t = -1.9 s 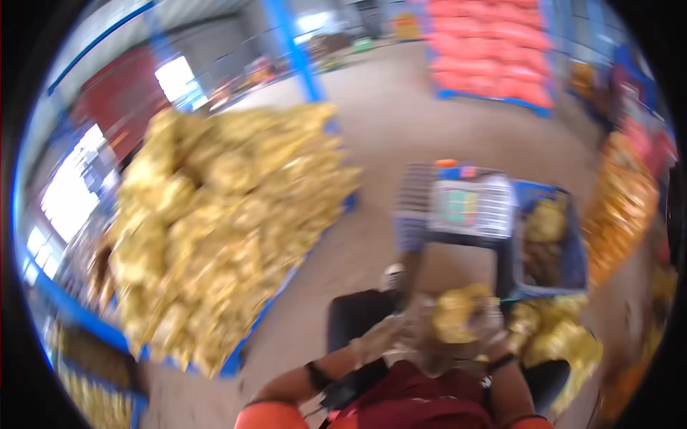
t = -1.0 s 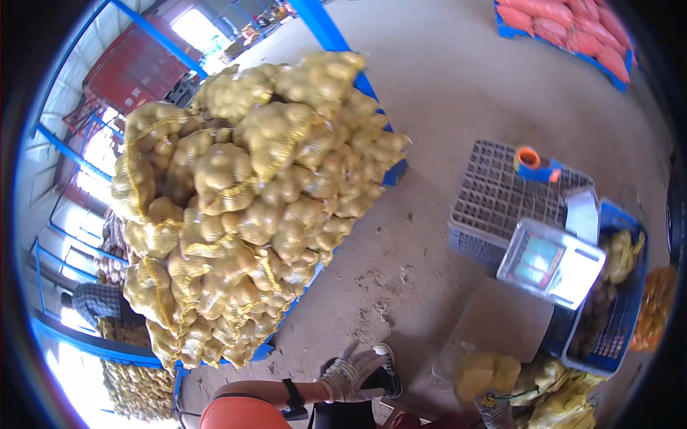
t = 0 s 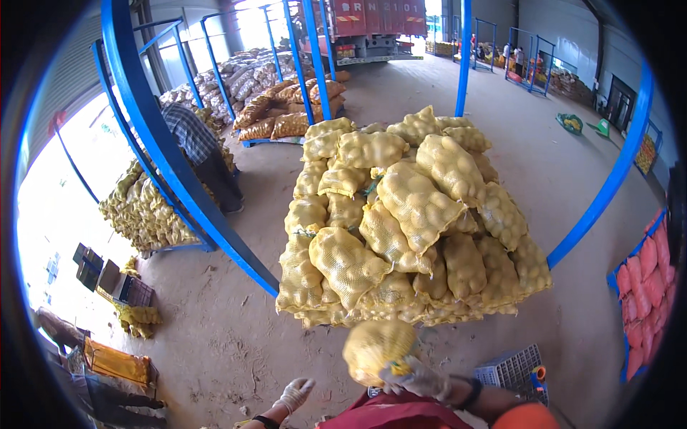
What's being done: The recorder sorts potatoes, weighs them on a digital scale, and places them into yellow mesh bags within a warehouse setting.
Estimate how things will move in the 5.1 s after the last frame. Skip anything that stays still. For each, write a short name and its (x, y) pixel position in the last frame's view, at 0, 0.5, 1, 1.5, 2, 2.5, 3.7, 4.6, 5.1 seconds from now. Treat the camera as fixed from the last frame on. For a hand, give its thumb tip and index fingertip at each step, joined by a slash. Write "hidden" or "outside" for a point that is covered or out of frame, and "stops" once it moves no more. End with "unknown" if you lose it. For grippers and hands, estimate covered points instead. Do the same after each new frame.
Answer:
yellow mesh bag of potatoes: (380, 351) (240, 341) (151, 296) (168, 242) (207, 163) (262, 131) (336, 83) (408, 112) (411, 129)
left hand: (314, 382)/(309, 381) (286, 322)/(309, 322) (196, 295)/(214, 294) (175, 247)/(190, 247) (208, 171)/(221, 173) (261, 128)/(271, 134) unknown
right hand: (382, 377)/(387, 385) (210, 359)/(222, 375) (144, 298)/(150, 308) (151, 216)/(154, 222) (193, 142)/(195, 145) (250, 116)/(252, 119) (339, 73)/(338, 76) (392, 96)/(393, 98) (393, 119)/(391, 125)

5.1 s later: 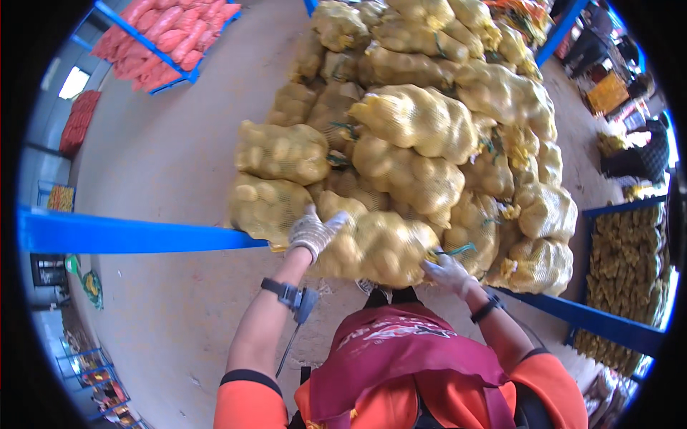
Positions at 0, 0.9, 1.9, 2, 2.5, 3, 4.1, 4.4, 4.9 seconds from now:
yellow mesh bag of potatoes: (376, 247) (354, 237) (360, 234) stops
yellow mesh bag of potatoes: (419, 121) (419, 121) (462, 250) (465, 250) (477, 246) stops
yellow mesh bag of potatoes: (408, 175) (408, 175) (408, 175) (408, 175) (408, 175) (408, 175) (380, 168) stops
left hand: (346, 225)/(324, 211) (344, 159)/(327, 152) (415, 271)/(410, 236) (426, 264)/(417, 229) (489, 268)/(496, 234) (452, 224)/(449, 206) (361, 159)/(357, 134) (350, 158)/(348, 135) (459, 70)/(440, 67)
right hand: (424, 264)/(428, 256) (482, 178)/(473, 185) (509, 264)/(515, 253) (500, 265)/(516, 252) (508, 251)/(516, 236) (517, 235)/(527, 222) (410, 162)/(428, 150) (383, 166)/(404, 146) (549, 114)/(554, 124)

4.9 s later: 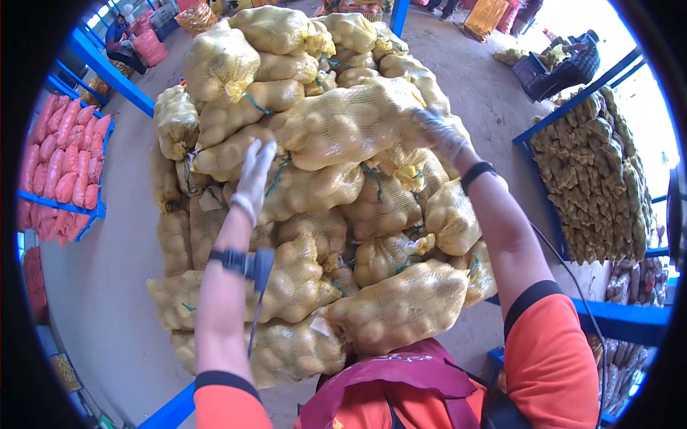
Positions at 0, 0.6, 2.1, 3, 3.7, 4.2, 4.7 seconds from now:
yellow mesh bag of potatoes: (349, 123) (370, 225) (377, 245) stops
yellow mesh bag of potatoes: (308, 188) (308, 188) (313, 180) (181, 248) (177, 250) (165, 245) (165, 245)
yellow mesh bag of potatoes: (228, 156) (228, 156) (228, 156) (228, 156) (228, 156) (249, 157) (253, 221)
left hand: (275, 144)/(263, 140) (324, 270)/(296, 242) (275, 191)/(261, 183) (152, 289)/(150, 280) (152, 245)/(145, 230) (210, 160)/(223, 155) (215, 195)/(214, 176)
right hand: (414, 108)/(428, 108) (444, 223)/(434, 217) (338, 161)/(348, 157) (224, 246)/(224, 228) (194, 230)/(196, 217) (301, 131)/(307, 132) (300, 165)/(307, 156)

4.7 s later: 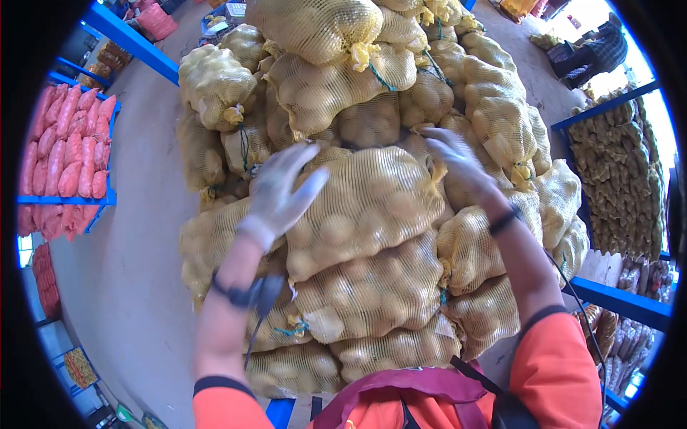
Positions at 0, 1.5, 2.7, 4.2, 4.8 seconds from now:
yellow mesh bag of potatoes: (363, 209) (386, 215) (380, 216) stops
yellow mesh bag of potatoes: (500, 116) (498, 123) (517, 146) (528, 146) (528, 146)
yellow mesh bag of potatoes: (317, 24) (317, 24) (317, 24) (317, 24) (455, 44)
left hand: (321, 176)/(311, 148) (367, 170)/(353, 139) (509, 169)/(494, 149) (335, 99)/(314, 100) (314, 138)/(292, 134)
right hand: (429, 143)/(426, 131) (500, 90)/(494, 89) (556, 133)/(549, 134) (341, 61)/(330, 69) (547, 42)/(541, 52)

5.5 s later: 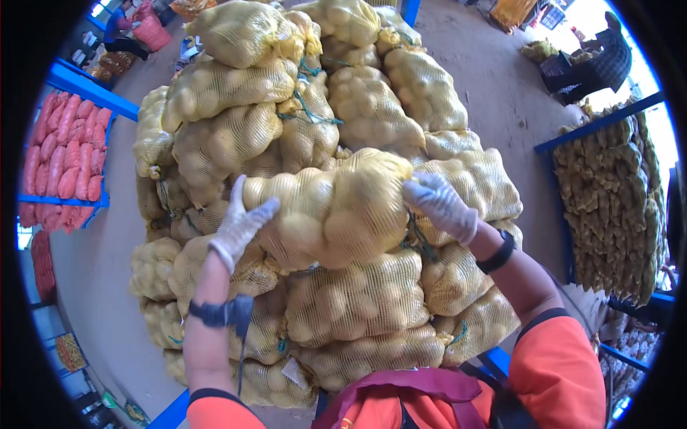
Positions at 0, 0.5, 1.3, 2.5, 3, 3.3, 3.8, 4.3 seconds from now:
yellow mesh bag of potatoes: (327, 210) (325, 225) (347, 221) hidden (346, 222) stops
left hand: (274, 192)/(253, 177) (285, 186)/(288, 176) (314, 205)/(289, 190) (507, 381)/(512, 371) (580, 285)/(575, 273) (571, 213)/(560, 203) (482, 182)/(455, 179) (458, 92)/(439, 92)
right hand: (401, 189)/(399, 200) (341, 178)/(342, 181) (374, 183)/(380, 179) outside unknown

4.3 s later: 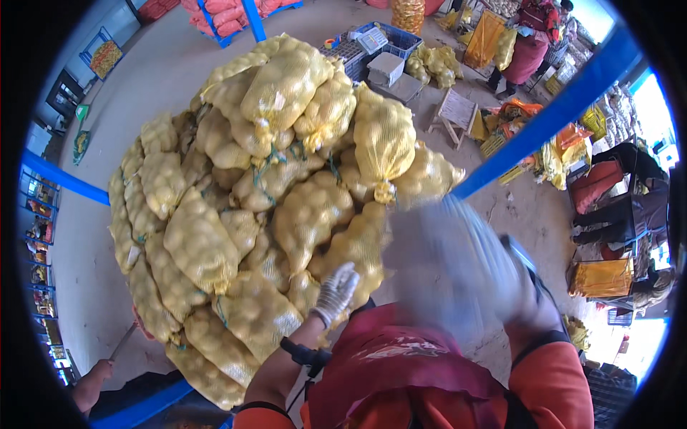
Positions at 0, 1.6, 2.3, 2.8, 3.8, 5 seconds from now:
yellow mesh bag of potatoes: (383, 137) (324, 291) (324, 293) (310, 290) (310, 290) hidden
yellow mesh bag of potatoes: (284, 86) (284, 86) (284, 86) (293, 92) (357, 245) (351, 237)
yellow mesh bag of potatoes: (326, 110) (326, 110) (326, 110) (326, 110) (326, 110) (308, 129)
left hand: (358, 282)/(353, 266) (283, 225)/(270, 209) (309, 237)/(295, 230) (274, 119)/(263, 128) (316, 199)/(312, 192) (281, 155)/(304, 164)
right hand: (421, 282)/(392, 263) (366, 306)/(373, 298) (353, 230)/(344, 235) (329, 39)/(323, 39) (406, 261)/(406, 272) (297, 97)/(306, 93)

